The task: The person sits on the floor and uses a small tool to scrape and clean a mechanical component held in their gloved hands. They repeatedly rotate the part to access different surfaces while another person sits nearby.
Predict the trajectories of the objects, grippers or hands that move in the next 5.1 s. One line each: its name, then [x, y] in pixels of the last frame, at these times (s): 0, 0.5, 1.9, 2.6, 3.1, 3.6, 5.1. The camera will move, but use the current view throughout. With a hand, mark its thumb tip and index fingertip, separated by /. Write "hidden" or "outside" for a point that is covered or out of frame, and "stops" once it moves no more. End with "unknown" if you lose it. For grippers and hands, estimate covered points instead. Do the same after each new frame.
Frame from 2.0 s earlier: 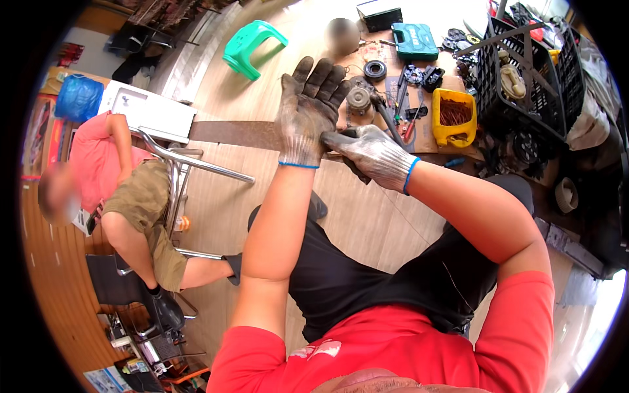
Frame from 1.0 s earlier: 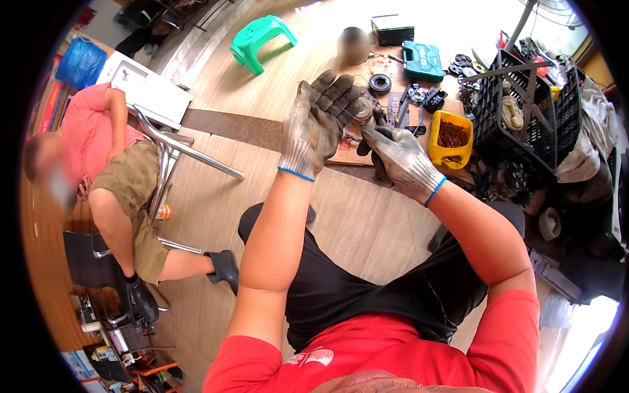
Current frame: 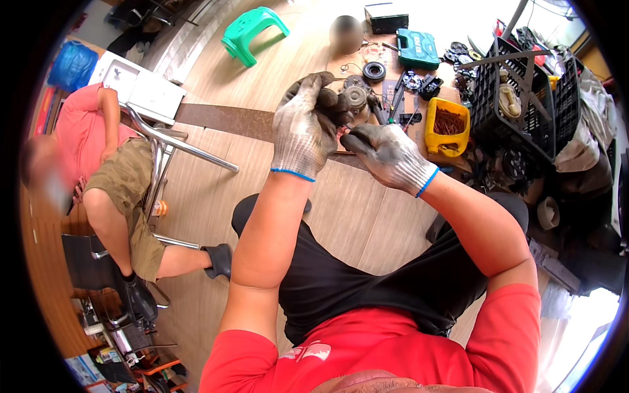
thin copper wire: [335, 125] [341, 126] [355, 119] [355, 128] [370, 122] [350, 115] [356, 114]
left hand: [310, 76]/[326, 76] [304, 82]/[321, 80] [347, 102]/[361, 101] [351, 107]/[371, 112] [367, 126]/[374, 128] [326, 90]/[347, 85] [331, 92]/[356, 87]
right hand: [347, 145]/[349, 141] [355, 144]/[349, 140] [365, 132]/[360, 135] [377, 149]/[378, 145] [385, 128]/[379, 118] [366, 150]/[368, 159] [371, 144]/[371, 156]

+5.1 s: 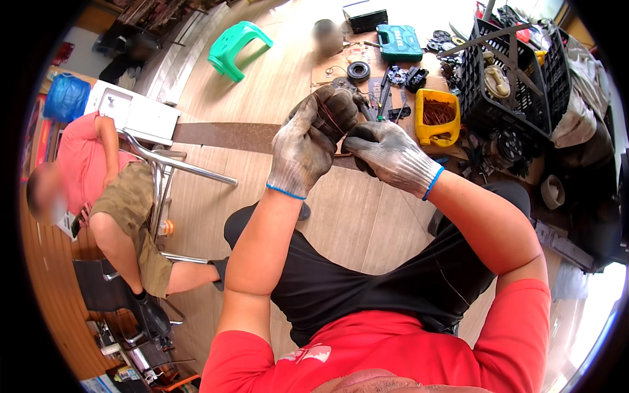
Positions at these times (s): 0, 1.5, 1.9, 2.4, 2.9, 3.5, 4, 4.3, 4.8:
thin copper wire: [330, 116] [330, 118] [321, 124] [324, 124] [357, 136] [342, 113] [324, 117] [330, 130] [365, 138]
left hand: [303, 98]/[328, 90] [309, 99]/[331, 91] [294, 99]/[321, 96] [297, 100]/[327, 104] [354, 148]/[362, 146] [340, 114]/[349, 108] [295, 103]/[322, 92] [310, 112]/[345, 111] [361, 154]/[365, 144]
right hand: [348, 143]/[350, 156] [350, 152]/[349, 154] [355, 158]/[349, 156] [356, 158]/[353, 154] [383, 132]/[373, 126] [363, 145]/[357, 141] [355, 157]/[354, 154] [371, 162]/[358, 156] [380, 133]/[371, 125]

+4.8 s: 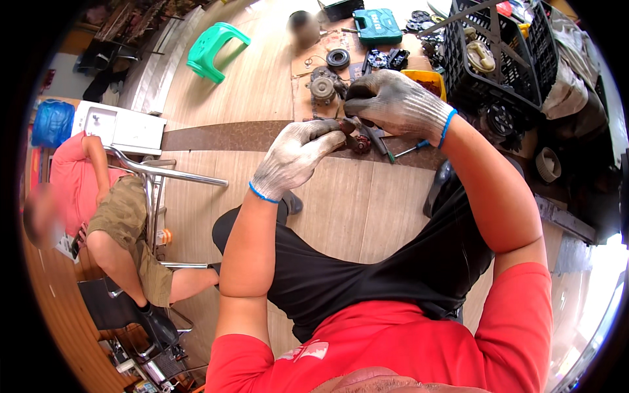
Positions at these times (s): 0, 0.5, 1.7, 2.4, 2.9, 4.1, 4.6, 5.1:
thin copper wire: [343, 124] [318, 101] [287, 121] [299, 116] [332, 117] [293, 110] [329, 123] [329, 106]
left hand: [339, 140]/[344, 130] [313, 104]/[328, 100] [247, 93]/[273, 83] [285, 117]/[319, 117] [335, 132]/[332, 124] [261, 95]/[291, 83] [320, 122]/[342, 127] [329, 116]/[335, 116]
right hand: [358, 117]/[348, 109] [336, 125]/[328, 124] [327, 133]/[335, 148] [361, 123]/[341, 116] [360, 116]/[344, 111] [340, 147]/[335, 148] [364, 118]/[350, 117] [355, 118]/[339, 116]

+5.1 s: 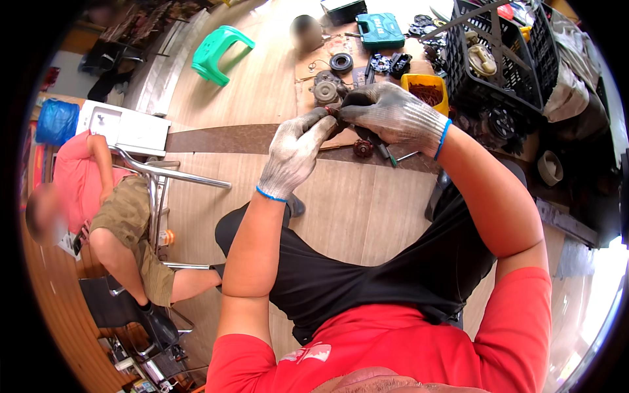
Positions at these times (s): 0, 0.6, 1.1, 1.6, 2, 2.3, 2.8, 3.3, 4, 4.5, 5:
thin copper wire: [329, 110] [308, 102] [292, 109] [335, 130] [340, 122] [326, 106] [305, 102] [298, 112] [316, 129] [332, 125] [352, 139]
left hand: [329, 120]/[336, 119] [300, 102]/[316, 88] [261, 99]/[288, 83] [329, 134]/[344, 134] [335, 141]/[339, 127] [326, 117]/[334, 116] [292, 99]/[308, 88] [267, 98]/[290, 83] [293, 99]/[313, 104] [324, 120]/[341, 125] [350, 151]/[357, 144]
right hand: [355, 122]/[340, 119] [329, 140]/[322, 139] [333, 147]/[329, 145] [354, 127]/[347, 121] [345, 119]/[350, 114] [345, 124]/[339, 120] [343, 135]/[337, 132] [331, 143]/[331, 147] [333, 154]/[341, 155] [361, 142]/[361, 138] [367, 124]/[364, 116]

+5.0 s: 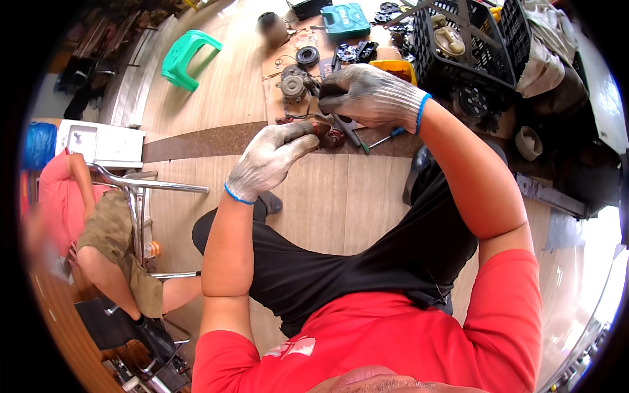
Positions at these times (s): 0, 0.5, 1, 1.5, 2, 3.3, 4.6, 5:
thin copper wire: [316, 128] [283, 97] [275, 101] [269, 105] [257, 104] [264, 106] [286, 103] [273, 95]
left hand: [313, 140]/[321, 132] [282, 105]/[292, 96] [257, 95]/[278, 82] [246, 94]/[268, 78] [235, 93]/[265, 84] [238, 95]/[259, 78] [285, 113]/[291, 105] [266, 98]/[282, 87]
right hand: [330, 111]/[327, 103] [308, 115]/[308, 115] [303, 127]/[300, 129] [304, 136]/[301, 136] [313, 142]/[308, 140] [291, 137]/[292, 145] [314, 120]/[294, 115] [298, 130]/[294, 129]

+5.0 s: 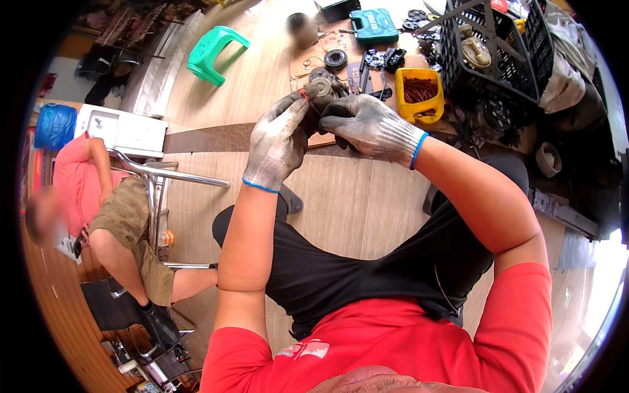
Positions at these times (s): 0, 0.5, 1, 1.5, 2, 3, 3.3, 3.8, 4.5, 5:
thin copper wire: [305, 96] [297, 109] [274, 119] [281, 118] [288, 117] [326, 118] [310, 101] [292, 95] [284, 112] [330, 125]
left hand: [298, 99]/[314, 89] [283, 95]/[294, 84] [252, 91]/[274, 78] [229, 90]/[251, 81] [262, 90]/[280, 83] [321, 134]/[328, 126] [311, 112]/[319, 110] [286, 97]/[301, 83] [255, 97]/[278, 81] [327, 136]/[338, 131]
right hand: [329, 133]/[323, 132] [317, 136]/[324, 142] [339, 139]/[326, 138] [334, 139]/[321, 138] [317, 141]/[323, 153] [357, 115]/[333, 110] [339, 122]/[329, 122] [328, 135]/[318, 134] [328, 138]/[323, 139] [358, 109]/[342, 105]

